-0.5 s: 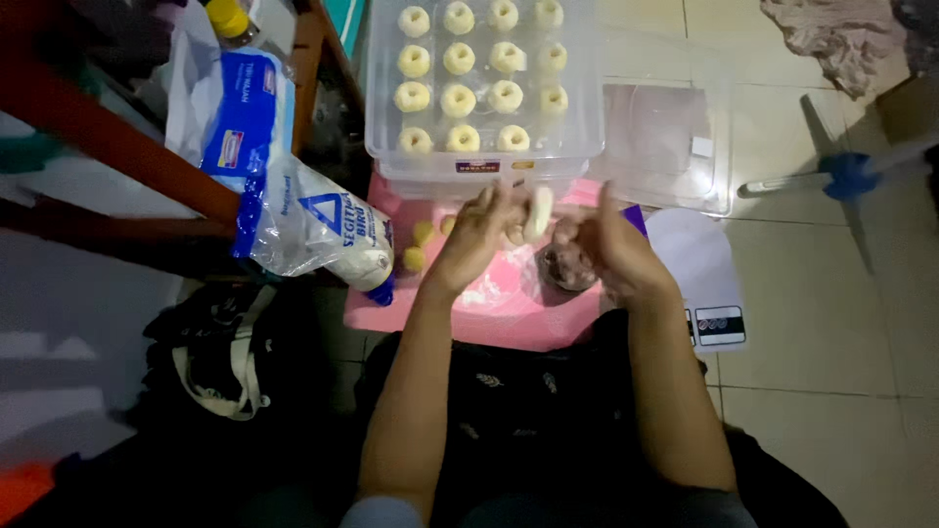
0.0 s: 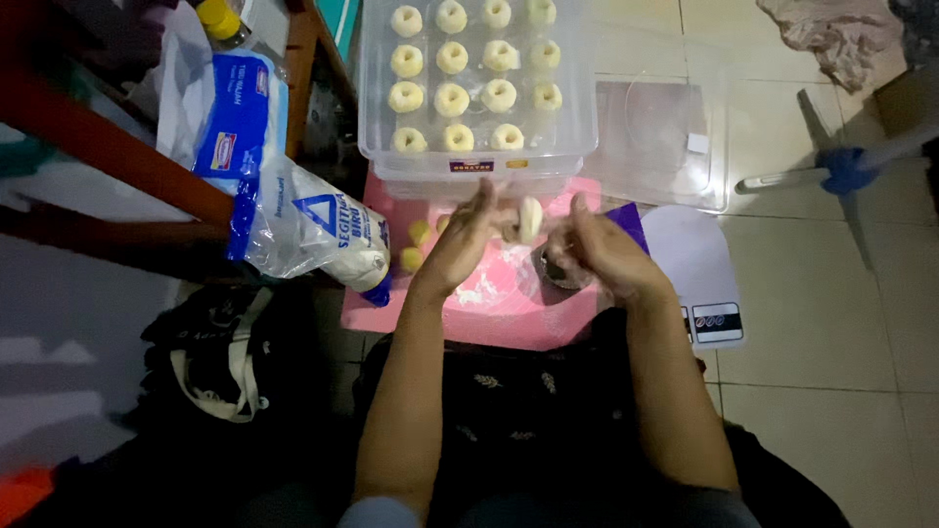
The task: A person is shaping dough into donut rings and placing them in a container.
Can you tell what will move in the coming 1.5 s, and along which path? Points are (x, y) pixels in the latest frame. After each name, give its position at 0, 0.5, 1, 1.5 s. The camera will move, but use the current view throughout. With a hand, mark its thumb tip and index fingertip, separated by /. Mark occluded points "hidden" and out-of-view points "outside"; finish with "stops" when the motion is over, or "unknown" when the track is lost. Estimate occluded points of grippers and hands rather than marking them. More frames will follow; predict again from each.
right hand: (575, 196)/(540, 242) (564, 197)/(530, 258) (571, 197)/(540, 261) (549, 228)/(527, 230)

